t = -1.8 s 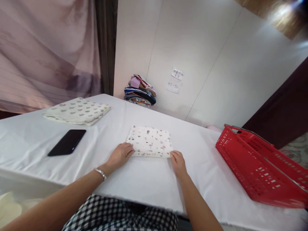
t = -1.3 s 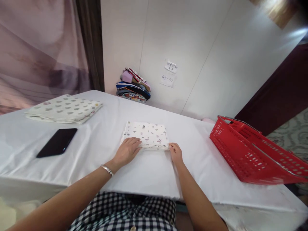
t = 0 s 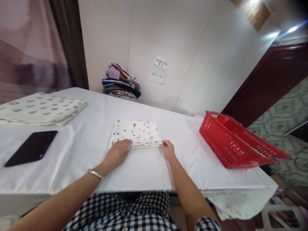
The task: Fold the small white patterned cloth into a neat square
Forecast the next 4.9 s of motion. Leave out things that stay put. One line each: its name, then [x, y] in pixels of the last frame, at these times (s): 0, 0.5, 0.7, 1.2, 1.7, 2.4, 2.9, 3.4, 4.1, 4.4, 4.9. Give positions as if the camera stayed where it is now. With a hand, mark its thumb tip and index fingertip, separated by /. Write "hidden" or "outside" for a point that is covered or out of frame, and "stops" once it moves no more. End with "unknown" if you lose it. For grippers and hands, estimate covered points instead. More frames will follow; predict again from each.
left hand: [128, 150]/[132, 143] [128, 151]/[132, 143] [128, 150]/[132, 143] [128, 150]/[132, 143] [129, 150]/[132, 143] [126, 148]/[130, 146] [113, 140]/[114, 135] [113, 138]/[111, 139] [115, 132]/[113, 136] [118, 128]/[115, 132] [116, 128]/[114, 130]

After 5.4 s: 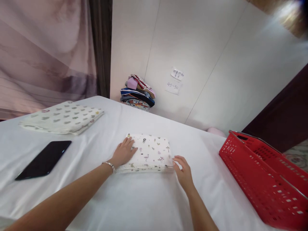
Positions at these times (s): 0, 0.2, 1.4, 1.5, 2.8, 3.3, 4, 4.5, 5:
small white patterned cloth: [146, 152] [144, 152] [146, 154] [144, 154] [144, 146] [142, 145] stops
left hand: [136, 148]/[135, 142] [136, 148]/[135, 142] [129, 146]/[131, 142] [129, 146]/[129, 140] [129, 149]/[131, 146] [134, 155]/[137, 155] [133, 154]/[134, 158] [134, 154]/[134, 158] [134, 156]/[133, 158]
right hand: [173, 162]/[171, 160] [152, 149]/[153, 139] [167, 160]/[172, 156] [166, 160]/[171, 156] [165, 159]/[164, 154] [155, 159]/[151, 160] [156, 161]/[152, 159] [155, 161]/[151, 159] [153, 163]/[151, 160]

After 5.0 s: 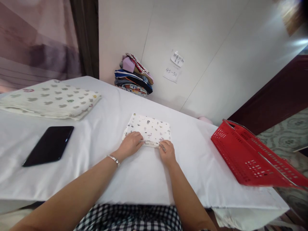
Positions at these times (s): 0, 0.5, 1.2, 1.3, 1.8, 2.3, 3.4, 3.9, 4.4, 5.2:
small white patterned cloth: [148, 130] [148, 130] [148, 131] [148, 130] [149, 130] [148, 130] [154, 135] stops
left hand: [143, 141]/[142, 142] [143, 141]/[144, 141] [141, 141]/[142, 143] [141, 141]/[142, 143] [142, 140]/[138, 144] [131, 132]/[126, 133] [140, 145]/[133, 146] [138, 143]/[132, 144] [135, 139]/[132, 139] [131, 135]/[132, 123]
right hand: [161, 146]/[158, 144] [161, 145]/[158, 142] [164, 148]/[160, 145] [160, 147]/[157, 144] [161, 148]/[156, 145] [170, 144]/[168, 145] [150, 146]/[148, 139] [137, 156]/[137, 143] [145, 152]/[138, 144] [161, 147]/[154, 135]

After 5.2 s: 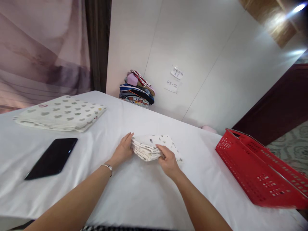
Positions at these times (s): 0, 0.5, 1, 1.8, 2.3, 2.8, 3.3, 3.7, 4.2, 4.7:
small white patterned cloth: [155, 147] [168, 147] [155, 152] [157, 141] [156, 141] [154, 142] [153, 142] stops
left hand: [133, 147]/[133, 134] [141, 126]/[136, 117] [147, 137]/[139, 130] [145, 155]/[145, 147] [136, 155]/[142, 152] [132, 155]/[137, 152] [132, 153]/[130, 153] [131, 152]/[135, 146] [141, 158]/[146, 152] [146, 153]/[150, 157]
right hand: [162, 159]/[155, 146] [192, 141]/[193, 124] [176, 148]/[178, 144] [172, 158]/[170, 152] [174, 160]/[168, 155] [172, 164]/[165, 157] [168, 163]/[164, 158] [165, 163]/[162, 158] [164, 164]/[161, 159] [164, 168]/[159, 160]

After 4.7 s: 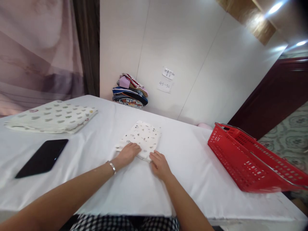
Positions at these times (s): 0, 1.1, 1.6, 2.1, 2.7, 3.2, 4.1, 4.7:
small white patterned cloth: [141, 139] [130, 139] [130, 143] [130, 143] [128, 144] [132, 140] stops
left hand: [136, 150]/[140, 154] [122, 154]/[129, 151] [123, 154]/[127, 152] [124, 154]/[127, 154] [123, 158]/[126, 154] [120, 148]/[125, 147] [127, 159]/[132, 157] [125, 160]/[129, 158]
right hand: [154, 163]/[149, 156] [156, 150]/[153, 144] [150, 161]/[147, 158] [149, 159]/[147, 162] [147, 163]/[146, 165] [137, 165]/[135, 166] [158, 148]/[154, 148] [157, 143]/[153, 138]

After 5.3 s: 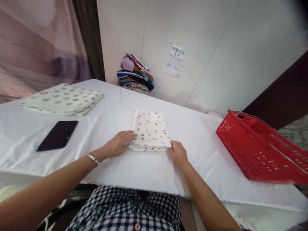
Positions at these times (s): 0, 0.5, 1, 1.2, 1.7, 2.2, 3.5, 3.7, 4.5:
left hand: [126, 144]/[136, 140] [136, 144]/[138, 142] [134, 144]/[135, 143] [134, 143]/[135, 142] [135, 143]/[136, 142] [134, 142]/[140, 140] [138, 148]/[140, 148] stops
right hand: [172, 148]/[169, 143] [166, 147]/[161, 143] [164, 147]/[161, 145] [160, 148]/[157, 144] [157, 145]/[154, 143] [156, 144]/[153, 142] [158, 147]/[155, 147] [157, 147]/[154, 148] [155, 151]/[153, 149]

